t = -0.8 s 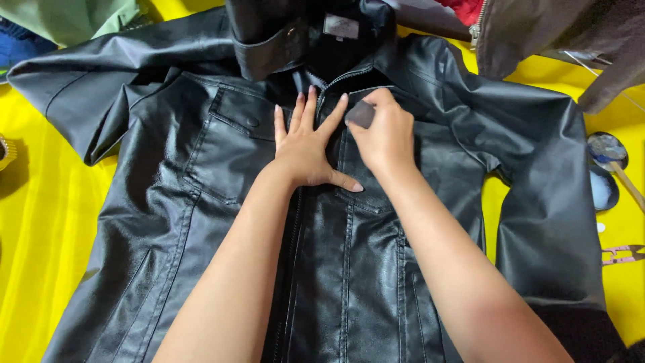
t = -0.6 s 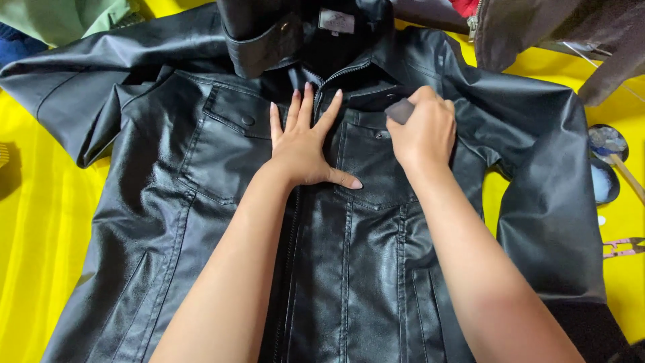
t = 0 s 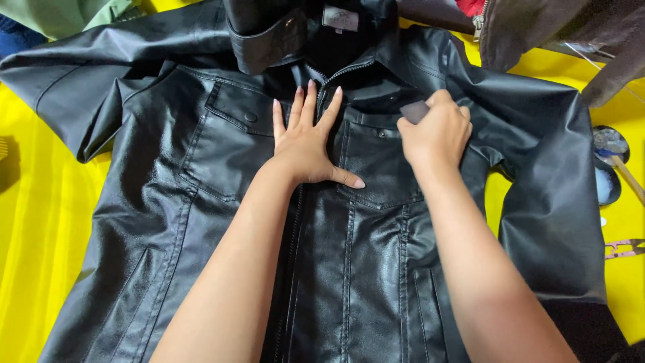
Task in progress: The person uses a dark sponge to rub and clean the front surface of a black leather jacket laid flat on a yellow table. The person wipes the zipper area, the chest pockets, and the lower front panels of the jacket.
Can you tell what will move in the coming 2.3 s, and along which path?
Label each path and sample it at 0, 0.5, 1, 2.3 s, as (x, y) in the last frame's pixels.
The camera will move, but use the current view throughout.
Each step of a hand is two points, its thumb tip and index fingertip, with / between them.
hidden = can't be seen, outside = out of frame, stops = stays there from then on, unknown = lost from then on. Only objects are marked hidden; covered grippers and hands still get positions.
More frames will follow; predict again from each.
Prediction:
dark gray sponge: (415, 111) (415, 116) (375, 102) (434, 114)
left hand: (363, 191)/(338, 89) (363, 191)/(336, 89) (359, 174)/(328, 84) (358, 147)/(351, 112)
right hand: (403, 123)/(426, 109) (407, 128)/(426, 111) (351, 105)/(372, 99) (422, 121)/(436, 108)

